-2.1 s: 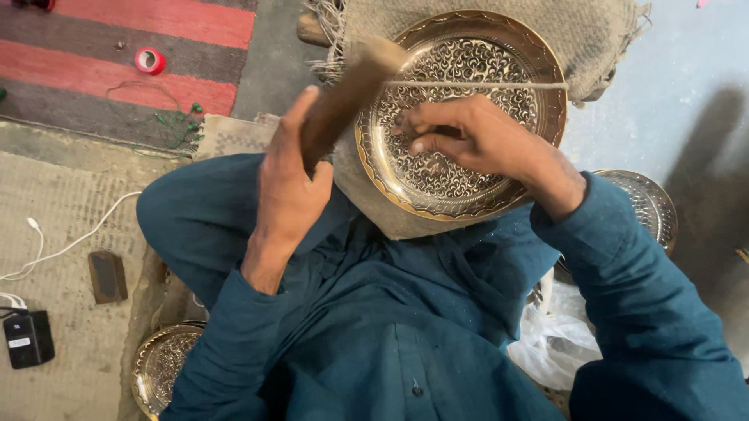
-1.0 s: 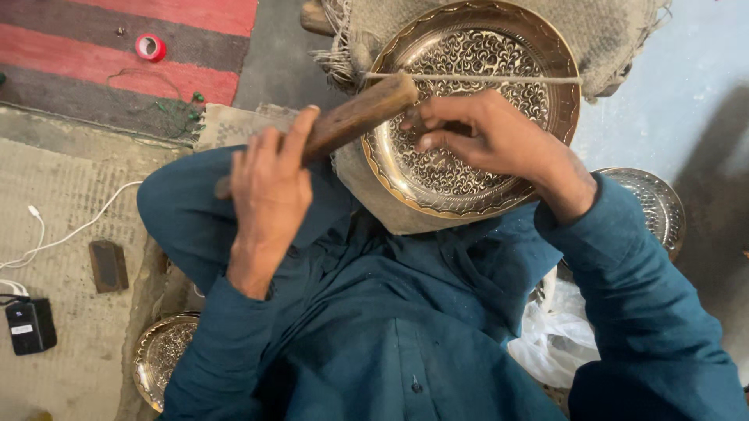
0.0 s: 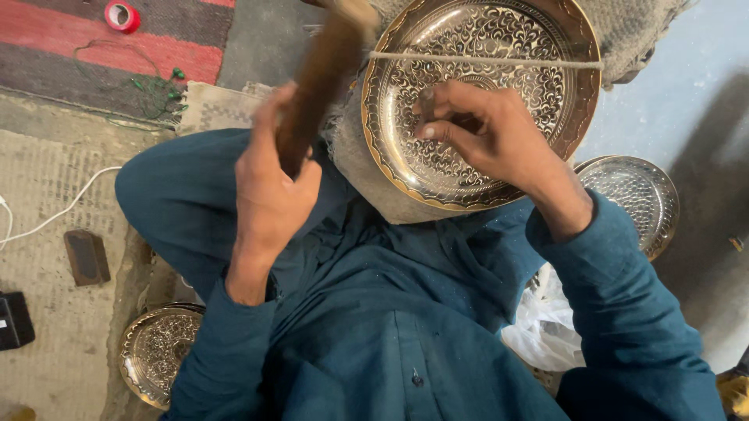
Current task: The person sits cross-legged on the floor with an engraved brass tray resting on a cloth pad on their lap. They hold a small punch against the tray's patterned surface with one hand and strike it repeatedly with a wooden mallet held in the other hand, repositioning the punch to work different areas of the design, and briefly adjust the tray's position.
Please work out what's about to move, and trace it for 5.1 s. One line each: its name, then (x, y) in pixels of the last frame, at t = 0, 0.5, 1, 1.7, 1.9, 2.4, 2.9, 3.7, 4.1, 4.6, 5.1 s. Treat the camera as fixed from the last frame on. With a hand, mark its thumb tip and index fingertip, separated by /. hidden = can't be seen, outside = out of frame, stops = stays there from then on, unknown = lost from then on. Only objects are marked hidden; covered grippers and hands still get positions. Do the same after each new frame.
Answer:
wooden mallet stick: (316, 96) (256, 63) (272, 168) (283, 278) (275, 262) (294, 191) (309, 164) (354, 136) (364, 124) (349, 123) (331, 120)
small metal punch with red tape: (425, 108) (425, 104) (621, 50) (503, 132) (461, 129) (504, 125) (447, 119) (438, 123) (436, 123) (439, 127) (438, 115)
left hand: (310, 156)/(286, 98) (305, 125)/(264, 50) (273, 215)/(260, 173) (271, 308)/(275, 267) (264, 298)/(262, 260) (298, 238)/(290, 210) (325, 217)/(306, 180) (325, 188)/(318, 129) (327, 165)/(329, 96) (309, 155)/(337, 88) (298, 153)/(320, 88)
right hand: (427, 132)/(428, 110) (424, 132)/(423, 109) (602, 62)/(618, 55) (490, 150)/(500, 129) (450, 149)/(455, 137) (492, 137)/(502, 126) (442, 139)/(446, 116) (438, 144)/(437, 121) (442, 141)/(434, 123) (438, 143)/(435, 119) (440, 135)/(440, 119)

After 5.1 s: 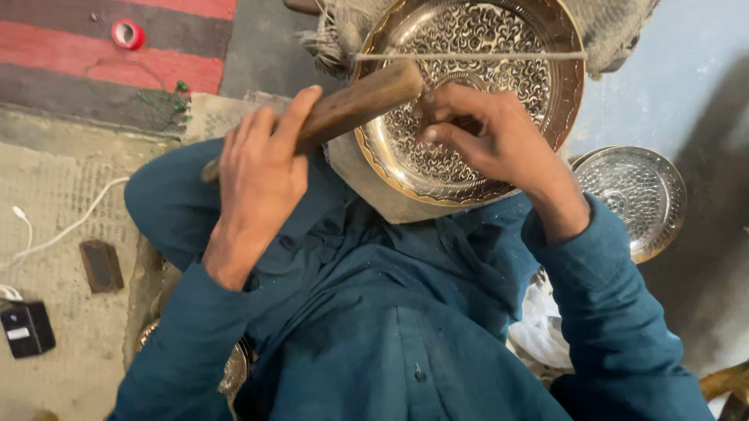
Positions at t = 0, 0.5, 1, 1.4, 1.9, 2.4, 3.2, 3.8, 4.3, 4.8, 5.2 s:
wooden mallet stick: (321, 119) (290, 292) (317, 292) (317, 292) (317, 292) (317, 292) (317, 292) (317, 292) (315, 288) (274, 224) (283, 161)
small metal punch with red tape: (426, 110) (643, 80) (607, 73) (614, 76) (616, 71) (661, 134) (614, 250) (640, 201) (462, 107) (429, 95) (400, 101)
left hand: (293, 154)/(309, 89) (286, 305)/(285, 276) (397, 182)/(374, 181) (370, 39)/(361, 40) (366, 119)/(356, 99) (275, 107)/(277, 114) (251, 145)/(241, 140) (297, 215)/(302, 196) (314, 307)/(310, 275) (275, 270)/(270, 237) (307, 213)/(286, 181)
right hand: (429, 129)/(428, 113) (646, 72)/(641, 73) (589, 75)/(597, 62) (592, 75)/(597, 67) (599, 59)/(594, 47) (654, 111)/(642, 118) (599, 243)/(608, 239) (626, 211)/(647, 189) (456, 127)/(468, 123) (421, 120)/(426, 104) (398, 126)/(399, 107)

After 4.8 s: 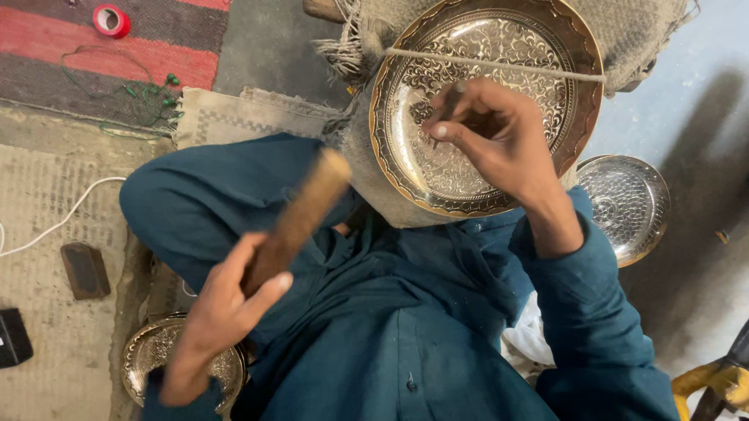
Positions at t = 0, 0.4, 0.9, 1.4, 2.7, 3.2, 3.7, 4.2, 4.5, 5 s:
wooden mallet stick: (287, 234) (298, 170) (316, 133) (307, 123) (310, 127) (318, 88) (347, 95) (339, 103) (327, 111) (340, 84)
small metal punch with red tape: (447, 109) (417, 113) (416, 115) (418, 117) (421, 107) (421, 107) (421, 106) (420, 108) (418, 115) (416, 108)
left hand: (285, 279)/(278, 244) (317, 222)/(296, 189) (289, 185)/(287, 116) (287, 155)/(307, 81) (300, 187)/(287, 117) (301, 153)/(289, 74) (300, 142)/(315, 57) (300, 142)/(318, 65) (305, 144)/(319, 69) (307, 141)/(316, 68)
right hand: (438, 133)/(444, 117) (415, 137)/(416, 119) (414, 137)/(412, 120) (415, 138)/(411, 117) (418, 127)/(418, 110) (416, 131)/(423, 118) (420, 131)/(423, 117) (420, 130)/(421, 115) (419, 131)/(419, 115) (418, 133)/(412, 110)

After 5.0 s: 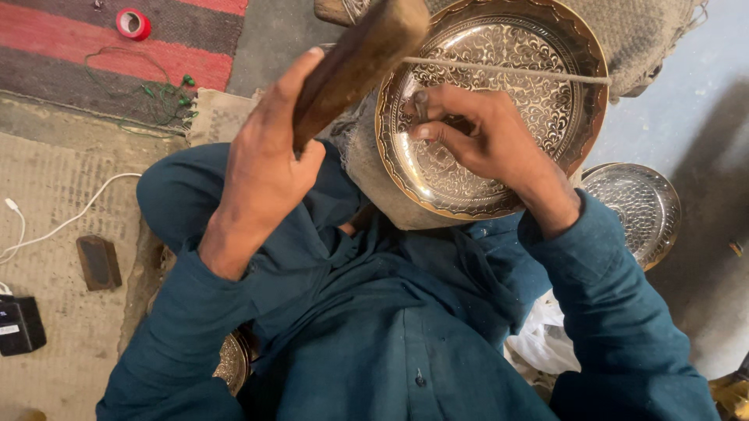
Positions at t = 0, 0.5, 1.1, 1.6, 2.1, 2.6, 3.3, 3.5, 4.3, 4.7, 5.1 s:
wooden mallet stick: (342, 82) (351, 80) (350, 80) (334, 79) (345, 112) (328, 92) (348, 72) (374, 89) (363, 86) (353, 90) (353, 94)
left hand: (312, 139)/(320, 67) (307, 122)/(322, 57) (316, 121)/(320, 52) (303, 129)/(304, 51) (317, 147)/(326, 78) (301, 149)/(300, 78) (327, 128)/(337, 44) (324, 116)/(355, 40) (318, 115)/(346, 45) (321, 111)/(346, 49) (323, 119)/(347, 52)
right hand: (420, 133)/(415, 111) (421, 130)/(418, 112) (423, 130)/(421, 115) (424, 127)/(424, 118) (424, 133)/(425, 118) (428, 128)/(429, 110) (428, 130)/(435, 112) (428, 131)/(435, 118) (428, 131)/(438, 114) (431, 130)/(434, 117) (430, 131)/(434, 120)

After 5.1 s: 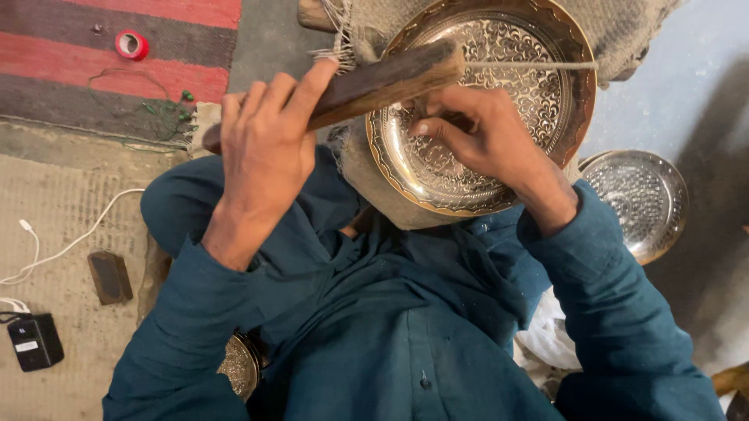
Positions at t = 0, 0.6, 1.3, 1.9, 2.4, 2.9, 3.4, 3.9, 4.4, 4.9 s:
wooden mallet stick: (339, 96) (349, 93) (312, 109) (309, 139) (338, 109) (321, 110) (327, 77) (319, 110) (328, 82) (335, 94)
small metal punch with red tape: (420, 109) (420, 108) (417, 106) (429, 121) (429, 123) (427, 127) (428, 122) (427, 126) (425, 126) (431, 122)
left hand: (312, 123)/(329, 55) (308, 123)/(311, 53) (279, 142)/(297, 78) (315, 202)/(303, 155) (302, 160)/(304, 93) (292, 135)/(325, 72) (288, 129)/(316, 62) (286, 130)/(319, 65) (285, 135)/(311, 68) (296, 143)/(304, 78)
right hand: (419, 128)/(423, 117) (419, 130)/(413, 107) (417, 130)/(415, 115) (422, 142)/(433, 137) (420, 140)/(419, 123) (419, 142)/(429, 130) (421, 142)/(422, 123) (423, 141)/(423, 123) (420, 144)/(427, 129) (421, 139)/(422, 119)

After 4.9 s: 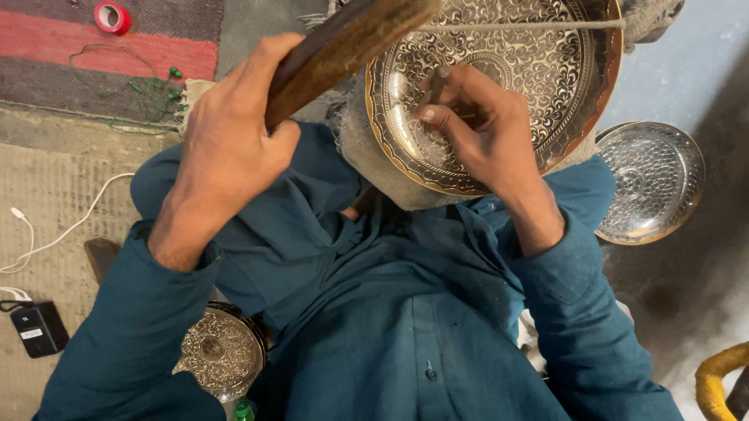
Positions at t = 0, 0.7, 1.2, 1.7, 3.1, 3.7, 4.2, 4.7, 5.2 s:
wooden mallet stick: (328, 58) (331, 65) (312, 76) (307, 75) (329, 137) (359, 60) (330, 80) (354, 51) (319, 53)
small metal punch with red tape: (435, 89) (436, 88) (433, 93) (432, 90) (451, 76) (448, 76) (447, 80) (447, 76) (450, 73)
left hand: (288, 115)/(292, 40) (282, 97)/(301, 13) (284, 99)/(302, 17) (270, 100)/(305, 27) (323, 191)/(306, 145) (306, 119)/(329, 28) (300, 115)/(322, 27) (304, 103)/(324, 20) (294, 123)/(287, 37)
right hand: (425, 109)/(426, 86) (423, 111)/(425, 85) (423, 110)/(425, 87) (425, 109)/(437, 108) (436, 102)/(443, 77) (436, 102)/(443, 82) (436, 103)/(444, 80) (438, 100)/(440, 81) (439, 99)/(435, 72)

